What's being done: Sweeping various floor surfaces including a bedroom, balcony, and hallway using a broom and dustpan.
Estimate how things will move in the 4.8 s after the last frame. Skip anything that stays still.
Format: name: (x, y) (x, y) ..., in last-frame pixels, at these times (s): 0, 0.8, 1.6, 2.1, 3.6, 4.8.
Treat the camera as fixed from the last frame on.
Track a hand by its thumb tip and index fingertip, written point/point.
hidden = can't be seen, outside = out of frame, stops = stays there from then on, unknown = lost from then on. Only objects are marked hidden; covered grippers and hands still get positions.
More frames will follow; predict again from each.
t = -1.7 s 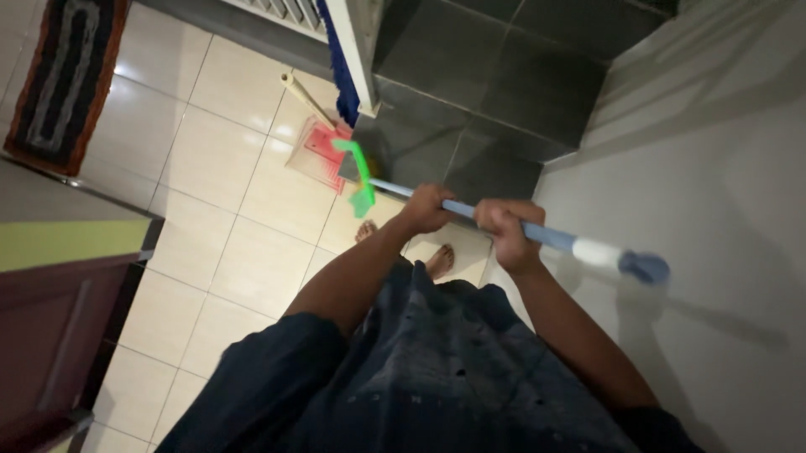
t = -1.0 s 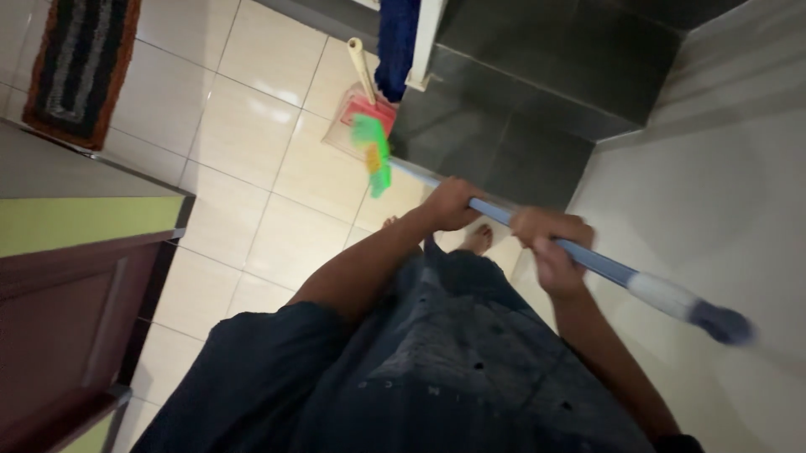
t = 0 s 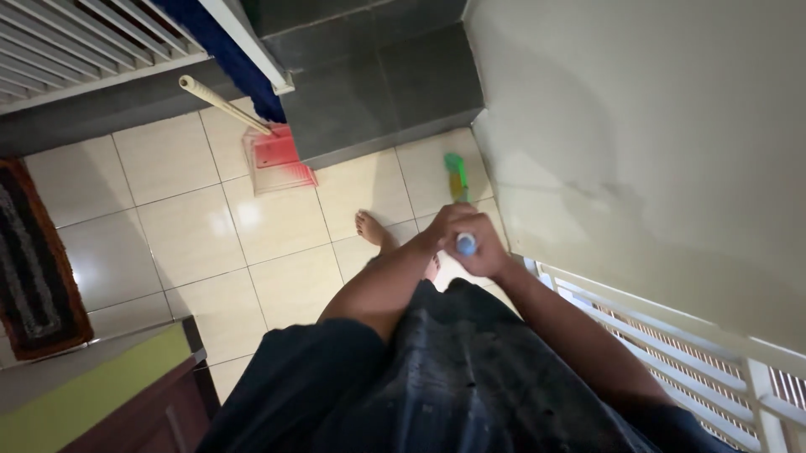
green broom with blue handle: (462, 211) (442, 251) (362, 324) (307, 402) outside outside
left hand: (475, 244)/(481, 225) (459, 269)/(456, 260) (396, 316)/(400, 308) (358, 367)/(350, 367) (368, 449)/(364, 443) outside
right hand: (440, 239)/(450, 243) (441, 286)/(449, 293) (330, 398)/(337, 403) (333, 427)/(348, 437) outside outside

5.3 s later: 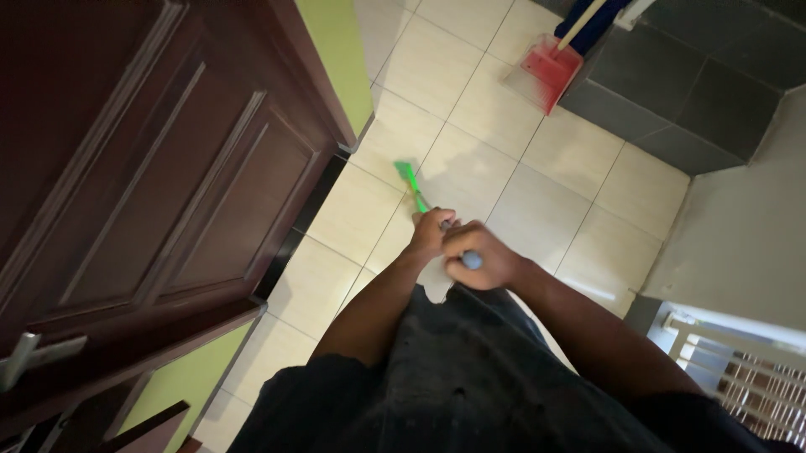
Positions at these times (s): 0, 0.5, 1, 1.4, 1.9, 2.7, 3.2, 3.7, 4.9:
green broom with blue handle: (435, 219) (447, 215) (469, 199) (483, 208) (467, 234) (509, 236) (571, 160) (531, 157) (625, 18)
left hand: (460, 225)/(450, 224) (464, 224)/(453, 217) (488, 196)/(484, 202) (482, 207)/(476, 206) (483, 217)/(476, 216) (521, 234)/(510, 228) (575, 172)/(558, 162) (530, 155)/(525, 161) (626, 62)/(608, 58)
right hand: (451, 265)/(470, 265) (482, 245)/(493, 245) (545, 173)/(554, 181) (516, 225)/(534, 217) (524, 215)/(527, 218) (578, 234)/(583, 235) (642, 166)/(648, 161) (600, 119)/(603, 123) outside

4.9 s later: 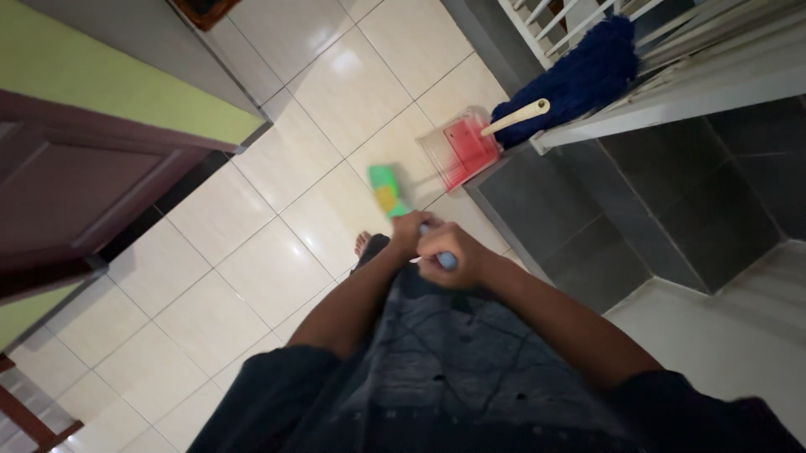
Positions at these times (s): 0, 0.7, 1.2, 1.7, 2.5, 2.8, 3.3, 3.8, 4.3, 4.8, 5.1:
green broom with blue handle: (411, 218) (177, 249) (247, 181) (180, 291) (147, 352) (152, 364) outside (193, 444) outside outside outside
left hand: (439, 236)/(430, 220) (241, 249)/(236, 252) (315, 199)/(309, 188) (244, 296)/(253, 291) (221, 357)/(212, 351) (216, 366)/(210, 358) outside (223, 407)/(222, 408) outside outside outside
right hand: (425, 264)/(444, 263) (181, 296)/(195, 288) (189, 226)/(197, 230) (188, 318)/(189, 324) (136, 432)/(145, 443) outside outside outside outside outside outside

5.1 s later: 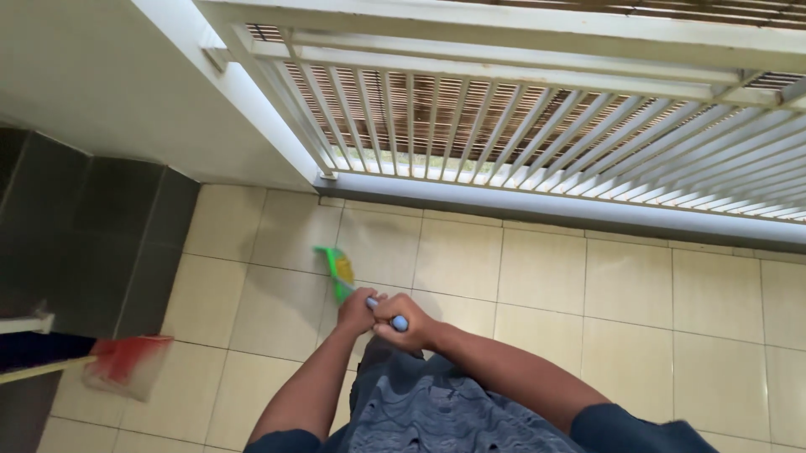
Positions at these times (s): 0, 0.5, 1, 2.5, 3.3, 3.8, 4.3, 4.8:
green broom with blue handle: (359, 293) (404, 230) (335, 244) (560, 245) (455, 262) (482, 237) (509, 263) (572, 265)
left hand: (386, 299)/(375, 301) (425, 253)/(416, 255) (371, 261)/(367, 261) (548, 283)/(542, 274) (473, 285)/(467, 282) (513, 260)/(509, 260) (519, 288)/(519, 286) (573, 284)/(570, 285)
right hand: (377, 329)/(391, 328) (342, 257)/(355, 258) (345, 233)/(349, 233) (557, 270)/(578, 282) (473, 273)/(479, 280) (520, 233)/(517, 262) (552, 274)/(542, 278) (683, 269)/(658, 290)

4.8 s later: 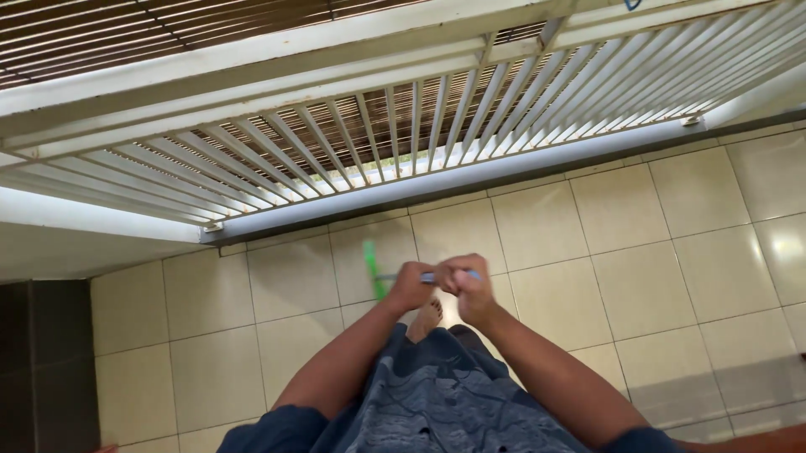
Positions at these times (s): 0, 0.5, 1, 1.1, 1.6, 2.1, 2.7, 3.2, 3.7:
green broom with blue handle: (407, 277) (412, 298) (330, 329) (326, 334) (494, 262) (464, 288) (579, 258) (468, 301) (579, 255)
left hand: (437, 280)/(435, 281) (442, 306)/(435, 303) (374, 317)/(367, 321) (370, 321)/(364, 324) (515, 273)/(517, 271) (478, 291)/(478, 291) (579, 277)/(574, 271) (488, 298)/(482, 298) (587, 280)/(588, 265)
right hand: (459, 274)/(461, 291) (449, 299)/(452, 312) (375, 321)/(381, 335) (381, 321)/(383, 337) (542, 289)/(544, 296) (524, 285)/(523, 294) (598, 291)/(603, 293) (567, 272)/(558, 291) (641, 287)/(639, 290)

